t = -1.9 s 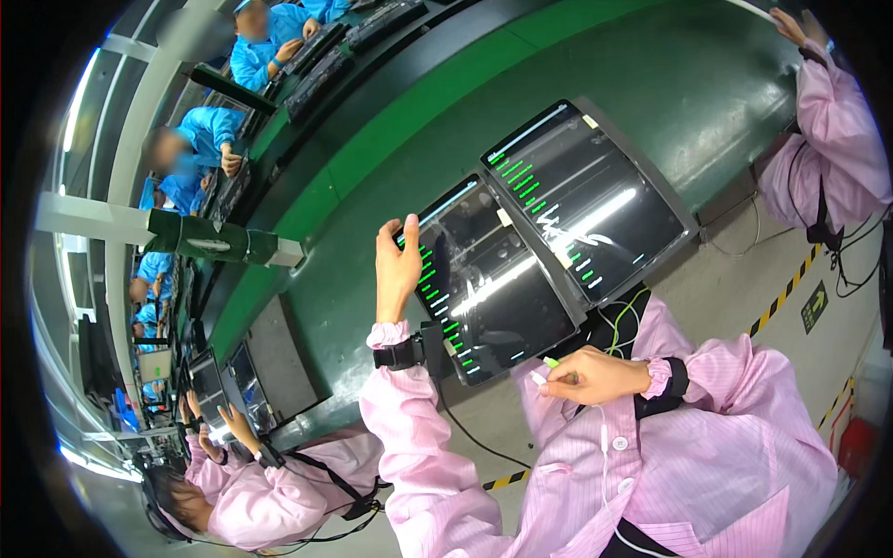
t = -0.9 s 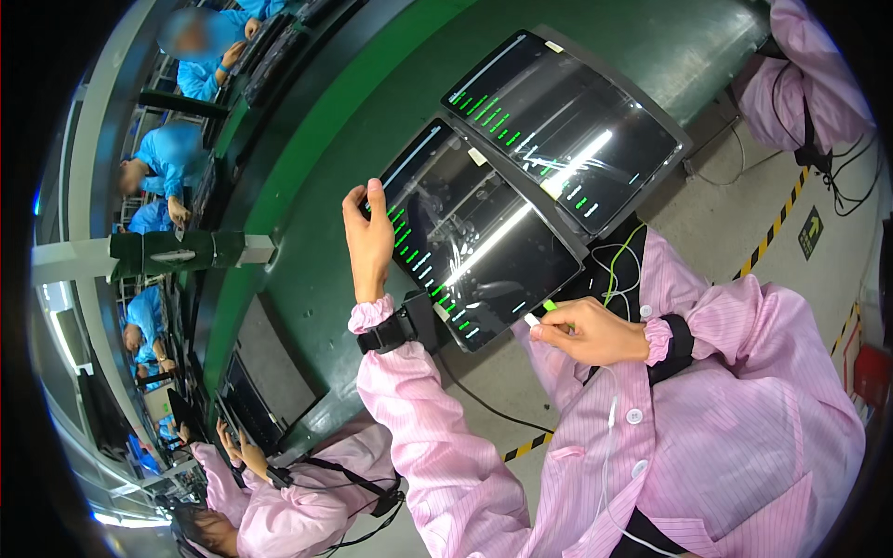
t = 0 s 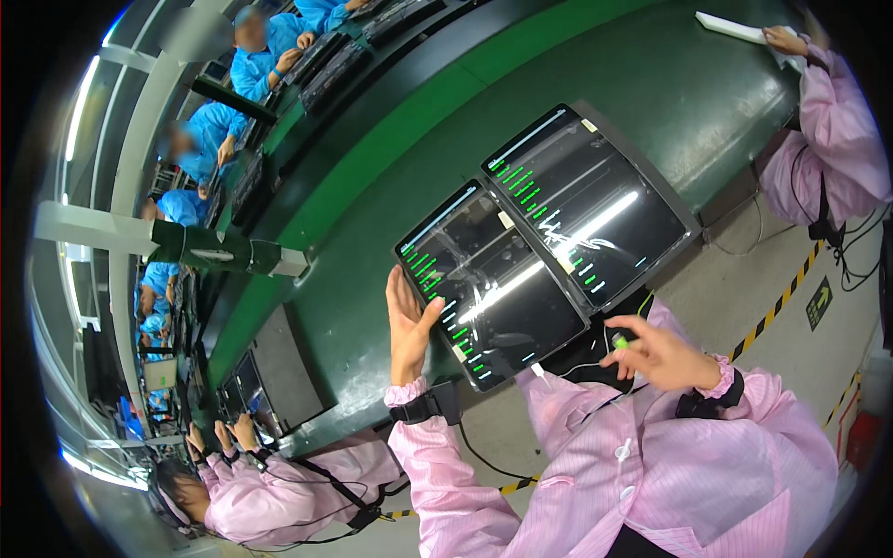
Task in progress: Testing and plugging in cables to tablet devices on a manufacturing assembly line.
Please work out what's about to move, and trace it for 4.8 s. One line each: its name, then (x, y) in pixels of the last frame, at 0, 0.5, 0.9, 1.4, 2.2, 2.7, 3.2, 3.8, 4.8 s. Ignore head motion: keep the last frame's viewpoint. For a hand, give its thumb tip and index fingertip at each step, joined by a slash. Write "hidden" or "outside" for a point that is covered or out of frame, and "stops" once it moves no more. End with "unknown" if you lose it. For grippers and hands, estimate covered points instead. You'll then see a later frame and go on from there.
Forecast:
white earphone cable: (593, 398) (621, 352) (621, 352) (621, 352) (643, 376) (609, 406) (598, 389) (602, 403) (606, 399)
green cable: (625, 339) (659, 291) (645, 286) (649, 291) (662, 288) stops
left hand: (441, 299)/(395, 266) (453, 210)/(414, 184) (529, 158)/(486, 137) (552, 169)/(498, 137) (468, 226)/(407, 196) (480, 371)/(446, 342) (458, 351)/(440, 331) (442, 324)/(432, 310) (442, 328)/(431, 310)
right hand: (620, 354)/(608, 320) (659, 303)/(654, 309) (645, 297)/(641, 301) (646, 301)/(641, 313) (692, 428)/(672, 431) (617, 416)/(601, 411) (599, 359)/(583, 340) (548, 388)/(556, 383) (544, 379)/(565, 381)

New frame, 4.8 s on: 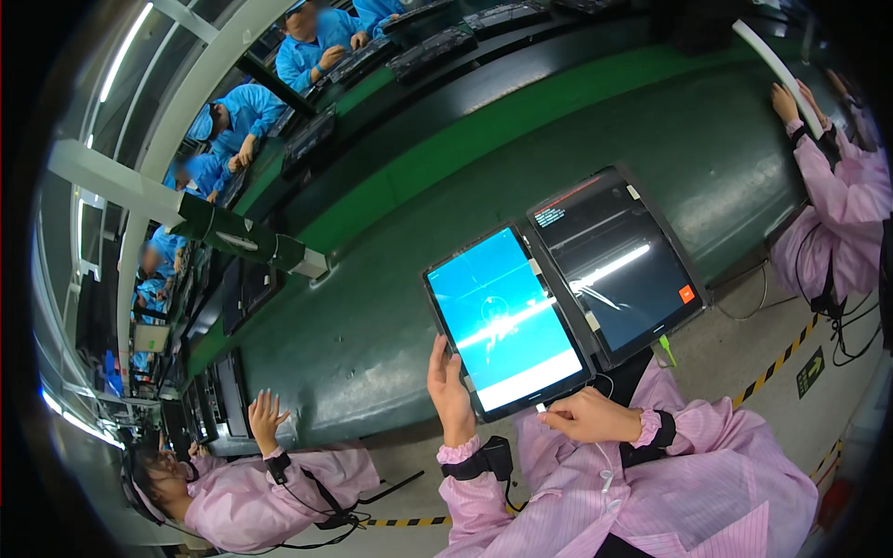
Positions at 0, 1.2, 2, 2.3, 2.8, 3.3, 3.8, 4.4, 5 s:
white earphone cable: (597, 444) (583, 456) (641, 404) (636, 404) (635, 414) (647, 422) (621, 451) (611, 446) (609, 402)
green cable: (668, 352) (668, 352) (654, 348) (652, 348) (652, 352) (674, 373) (610, 380) (598, 384) (582, 404)
left hand: (455, 355)/(446, 336) (524, 408)/(458, 369) (633, 352)/(631, 297) (633, 351)/(629, 297) (637, 350)/(634, 297) (643, 349)/(644, 305) (435, 279)/(407, 269) (462, 267)/(432, 247) (478, 321)/(435, 251)
right hand: (545, 418)/(563, 422) (555, 455)/(563, 456) (658, 351)/(659, 357) (659, 350)/(655, 352) (659, 353)/(656, 359) (673, 378)/(674, 387) (567, 423)/(591, 424) (547, 416)/(570, 424) (644, 361)/(639, 371)

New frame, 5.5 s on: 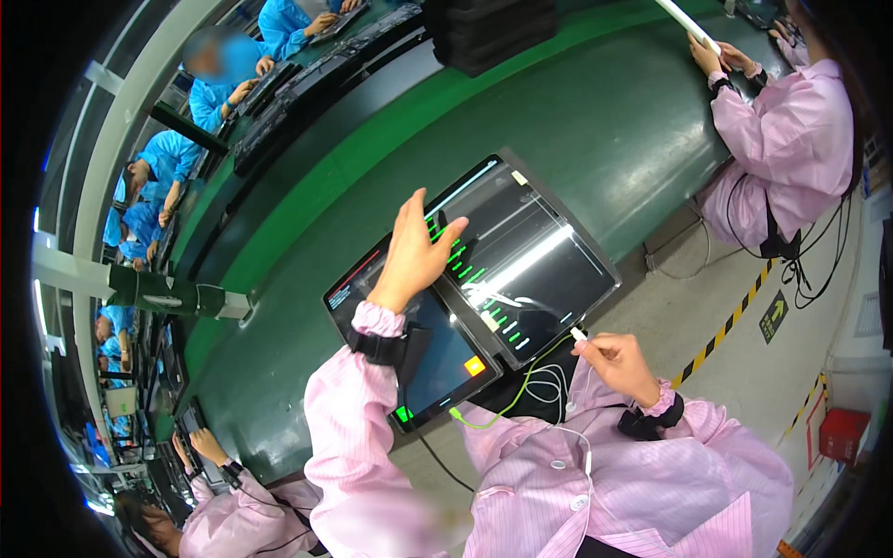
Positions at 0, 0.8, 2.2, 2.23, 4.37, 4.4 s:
white earphone cable: (555, 391) (555, 389) (562, 414) (562, 414) (560, 392) (560, 392)
left hand: (462, 223)/(419, 188) (472, 220)/(426, 186) (495, 359)/(477, 320) (497, 360)/(478, 321) (505, 334)/(482, 293) (501, 336)/(479, 296)
right hand: (581, 347)/(579, 352) (570, 344)/(564, 351) (585, 444)/(575, 439) (584, 445)/(575, 439) (604, 329)/(600, 329) (605, 328)/(601, 329)

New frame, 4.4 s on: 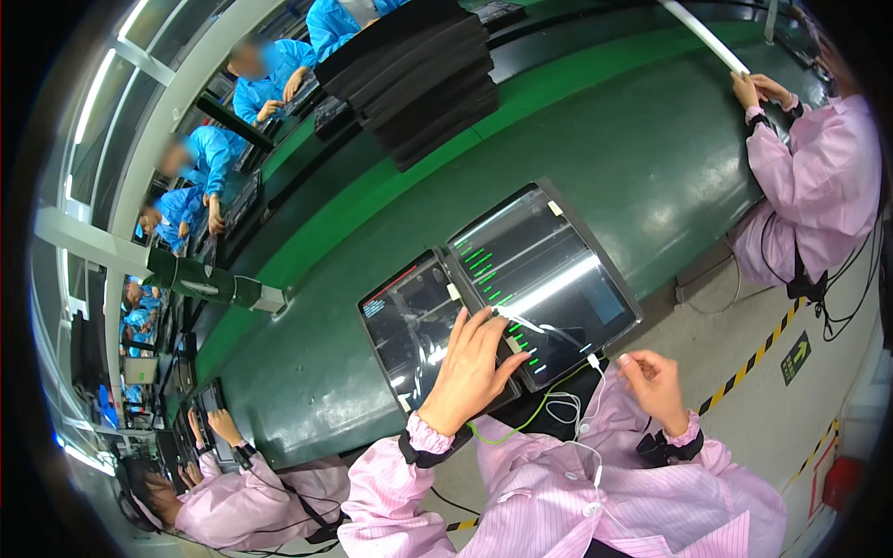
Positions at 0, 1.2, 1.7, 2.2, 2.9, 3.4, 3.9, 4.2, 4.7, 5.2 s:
black tablet: (416, 329) (416, 329) (416, 329) (416, 329) (416, 329) (416, 329) (408, 359) (352, 390) (199, 439) (199, 439)
black tablet: (541, 285) (541, 285) (541, 285) (541, 285) (541, 285) (541, 285) (545, 278) (476, 326) (256, 395) (256, 395)
white earphone cable: (572, 418) (574, 418) (574, 418) (573, 420) (565, 443) (549, 464) (546, 407) (573, 393) (426, 392) (491, 348)
green cable: (530, 417) (530, 417) (530, 417) (530, 417) (530, 417) (545, 405) (641, 306) (558, 322) (405, 401) (477, 298)
left hand: (523, 359)/(506, 319) (518, 364)/(501, 328) (522, 357)/(506, 319) (544, 397)/(540, 365) (459, 406)/(391, 374) (466, 424)/(394, 400) (411, 415)/(399, 407) (356, 437)/(363, 435) (333, 436)/(327, 435) (407, 206)/(433, 203)
right hand: (623, 361)/(619, 361) (597, 369)/(597, 368) (596, 371)/(596, 371) (597, 370)/(597, 371) (550, 411)/(551, 410) (497, 461)/(504, 459) (644, 275)/(653, 289) (572, 323)/(581, 329) (424, 404)/(437, 406) (428, 217)/(432, 228)

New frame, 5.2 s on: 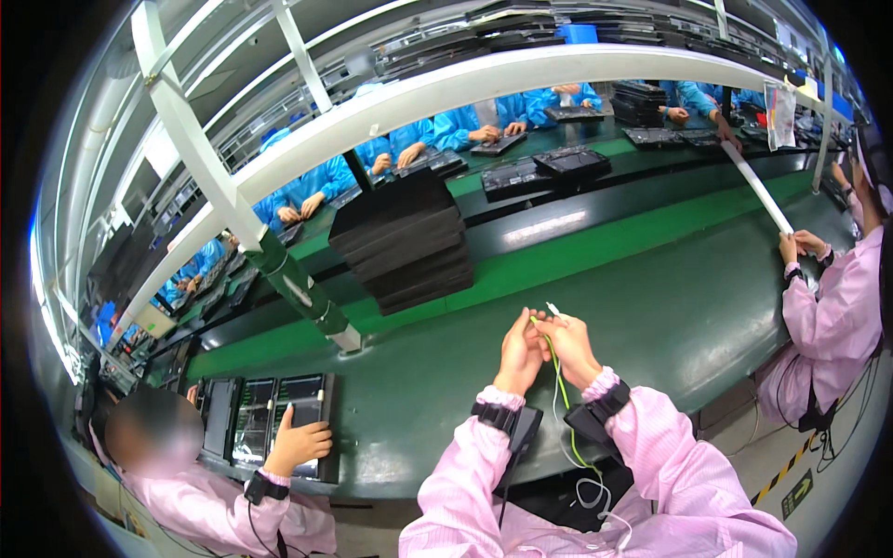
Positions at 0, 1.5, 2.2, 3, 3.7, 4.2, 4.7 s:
white earphone cable: (565, 439) (546, 399) (544, 400) (541, 400) (573, 441) (581, 452) (577, 449)
green cable: (564, 398) (524, 355) (522, 346) (515, 348) (598, 434) (652, 406) (641, 396)
left hand: (521, 309)/(541, 313) (512, 319)/(533, 312) (516, 328)/(534, 322) (528, 338)/(543, 332) (499, 394)/(507, 386) (463, 490)/(458, 483) (460, 472)/(446, 465)
right hand: (538, 323)/(540, 333) (524, 320)/(518, 325) (527, 325)/(518, 343) (536, 328)/(530, 345) (598, 361)/(596, 379) (654, 403)/(645, 415) (647, 399)/(638, 411)

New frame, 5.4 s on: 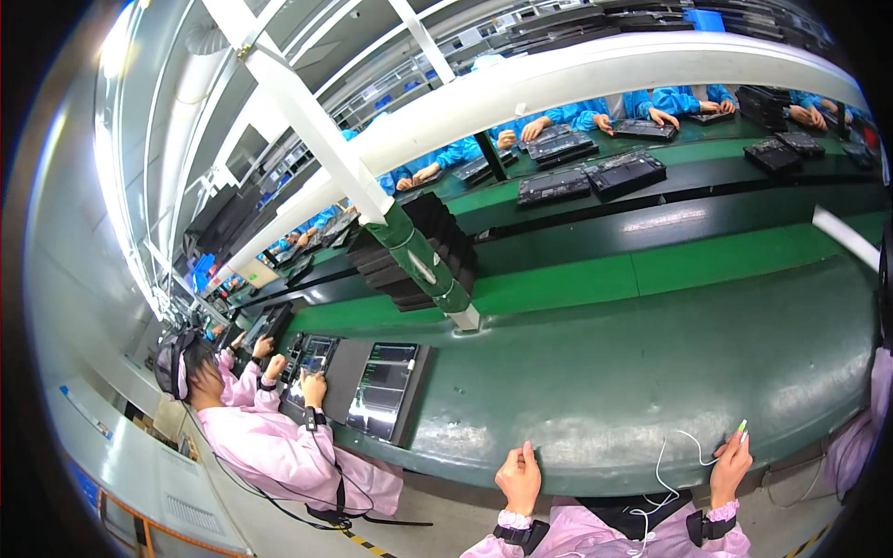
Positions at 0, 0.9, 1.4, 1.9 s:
white earphone cable: (661, 467) (660, 473) (656, 479) (669, 494)
left hand: (529, 445)/(526, 454) (527, 448)/(527, 457) (527, 448)/(526, 460) (534, 549)/(529, 549)
right hand: (738, 433)/(729, 443) (738, 437)/(728, 446) (734, 439)/(724, 449) (707, 499)/(710, 493)

